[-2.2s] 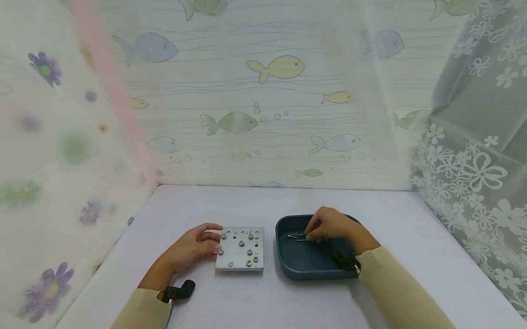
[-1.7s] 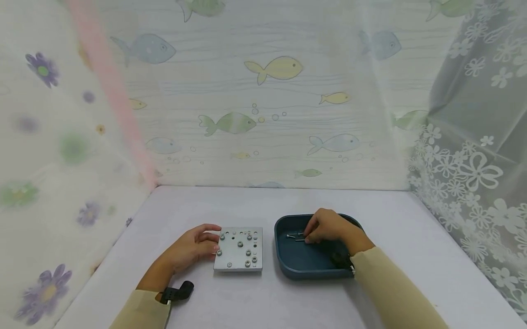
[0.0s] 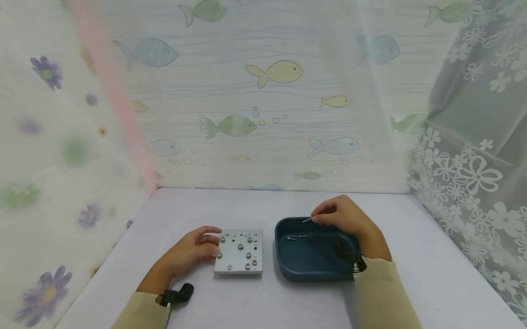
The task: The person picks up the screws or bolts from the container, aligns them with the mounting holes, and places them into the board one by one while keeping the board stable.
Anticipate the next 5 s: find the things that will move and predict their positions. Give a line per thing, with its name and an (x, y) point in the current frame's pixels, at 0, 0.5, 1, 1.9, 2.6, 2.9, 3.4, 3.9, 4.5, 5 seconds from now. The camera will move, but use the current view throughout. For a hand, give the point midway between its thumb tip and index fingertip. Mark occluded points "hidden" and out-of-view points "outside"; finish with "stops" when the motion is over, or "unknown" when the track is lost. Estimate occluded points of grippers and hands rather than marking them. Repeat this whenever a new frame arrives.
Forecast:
small silver screw: (307, 220) (297, 216) (285, 217) (266, 232) (258, 241) (256, 244) stops
right hand: (310, 219) (298, 213) (285, 214) (265, 229) (257, 238) (255, 241) (253, 243) (252, 246) stops

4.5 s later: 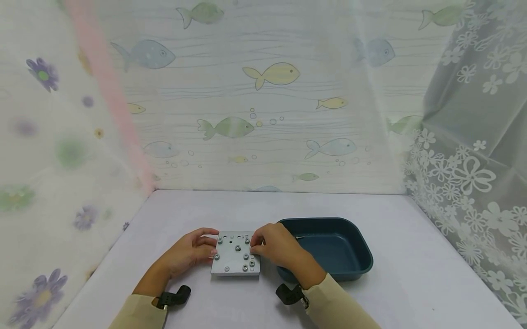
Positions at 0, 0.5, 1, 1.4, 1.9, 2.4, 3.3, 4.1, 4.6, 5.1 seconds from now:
right hand: (249, 250) (248, 250) (248, 251) (248, 251) (249, 241) (265, 224) (291, 234) (298, 242) (298, 245) (300, 248)

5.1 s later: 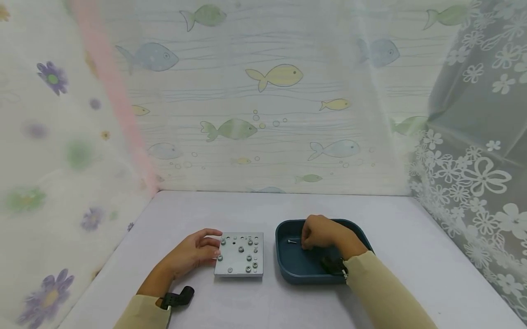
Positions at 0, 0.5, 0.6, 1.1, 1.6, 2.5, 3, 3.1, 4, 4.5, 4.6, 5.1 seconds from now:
small silver screw: (303, 244) (294, 233) (291, 230) (285, 213) (273, 206) (256, 212) (243, 224) (240, 227) (234, 238) stops
right hand: (301, 246) (292, 233) (290, 229) (282, 215) (271, 207) (253, 213) (239, 223) (236, 226) (231, 236) stops

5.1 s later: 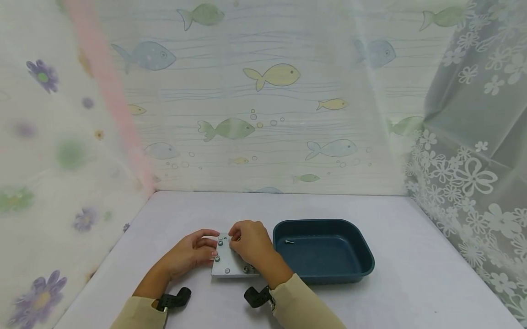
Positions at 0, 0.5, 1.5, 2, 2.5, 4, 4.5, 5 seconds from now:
right hand: (228, 239) (228, 233) (268, 230) (278, 238) (281, 242) (286, 244) (293, 242) (296, 238)

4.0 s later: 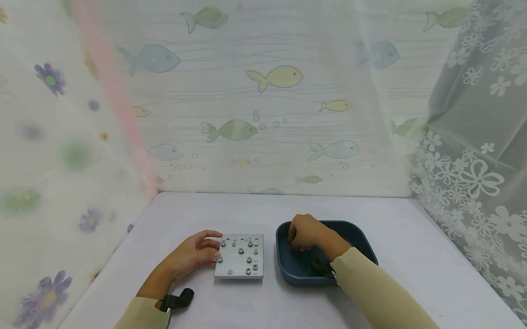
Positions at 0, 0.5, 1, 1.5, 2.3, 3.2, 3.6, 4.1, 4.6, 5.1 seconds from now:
small silver screw: (291, 243) (296, 241) (298, 238) (298, 235) (290, 229) (274, 227) (266, 233) (258, 239) stops
right hand: (289, 245) (296, 244) (299, 239) (297, 239) (289, 227) (272, 226) (264, 230) (257, 235) (253, 237) (252, 238)

